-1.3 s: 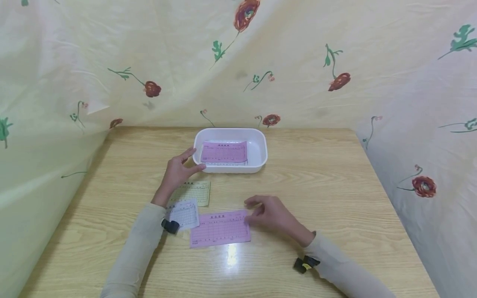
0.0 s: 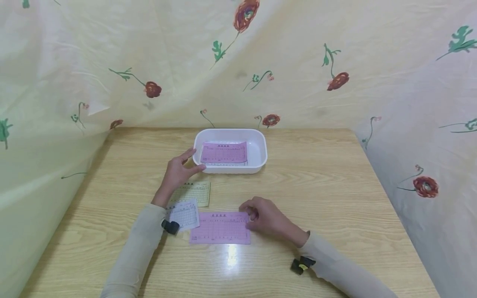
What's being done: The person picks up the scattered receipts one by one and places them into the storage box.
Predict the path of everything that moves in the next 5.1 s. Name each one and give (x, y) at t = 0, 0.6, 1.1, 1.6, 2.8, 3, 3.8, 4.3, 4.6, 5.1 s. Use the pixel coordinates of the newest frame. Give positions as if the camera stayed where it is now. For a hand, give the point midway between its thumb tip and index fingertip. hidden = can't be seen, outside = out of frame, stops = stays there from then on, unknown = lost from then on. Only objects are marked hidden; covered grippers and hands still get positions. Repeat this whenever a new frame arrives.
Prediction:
pink receipt: (220, 228) (219, 227) (225, 221) (228, 220) (239, 198) (240, 192) (242, 168) (243, 155) (241, 149) (238, 144)
right hand: (252, 218) (252, 215) (254, 209) (257, 206) (272, 186) (274, 181) (279, 158) (278, 146) (275, 140) (269, 136)

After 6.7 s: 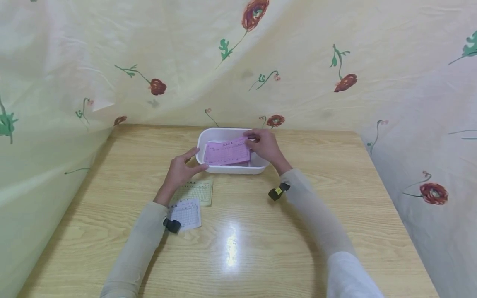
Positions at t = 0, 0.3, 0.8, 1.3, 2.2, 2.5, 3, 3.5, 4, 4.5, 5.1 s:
right hand: (252, 139) (253, 137) (255, 137) (248, 149) (230, 177) (225, 179) (221, 181) (220, 181) (217, 183) (214, 186) (219, 184)

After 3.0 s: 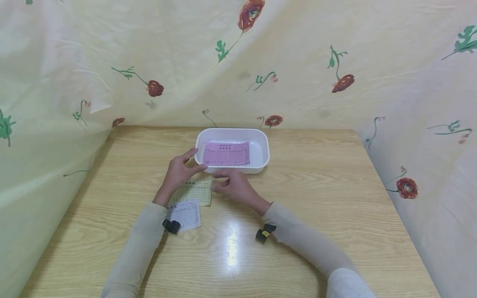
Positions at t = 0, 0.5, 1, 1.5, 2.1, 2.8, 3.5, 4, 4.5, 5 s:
yellow receipt: (192, 192) (192, 192) (192, 192) (193, 192) (195, 192) (198, 190) (216, 189) (227, 188) (233, 182) (235, 167)
right hand: (219, 182) (218, 182) (215, 184) (213, 186) (217, 185) (224, 184) (242, 183) (254, 183) (263, 176) (269, 163)

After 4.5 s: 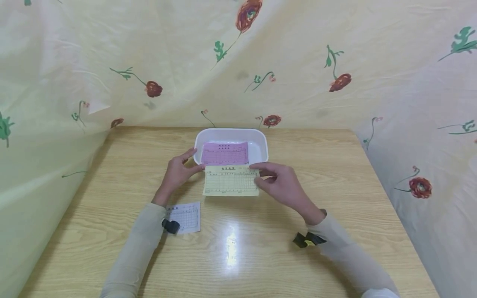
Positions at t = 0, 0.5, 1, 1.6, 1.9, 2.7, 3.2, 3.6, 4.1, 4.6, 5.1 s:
yellow receipt: (231, 181) (234, 167) (238, 147) (235, 133) (231, 135) (225, 148) (225, 150) (224, 156) stops
right hand: (261, 175) (267, 162) (271, 140) (265, 127) (260, 129) (249, 138) (247, 139) (250, 137) (250, 138) (241, 153) (231, 173)

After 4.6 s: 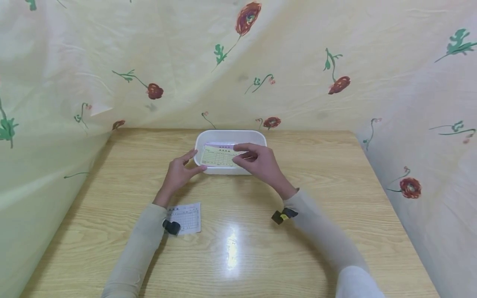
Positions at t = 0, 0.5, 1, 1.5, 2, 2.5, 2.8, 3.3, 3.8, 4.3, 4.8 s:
white receipt: (183, 219) (183, 219) (183, 219) (183, 219) (183, 219) (183, 220) (184, 219) (186, 219) (188, 221) (191, 215) (193, 209)
right hand: (241, 155) (231, 174) (217, 192) (206, 201) (204, 205) (203, 207) (204, 205) (206, 203) (207, 206) (210, 203) (215, 197)

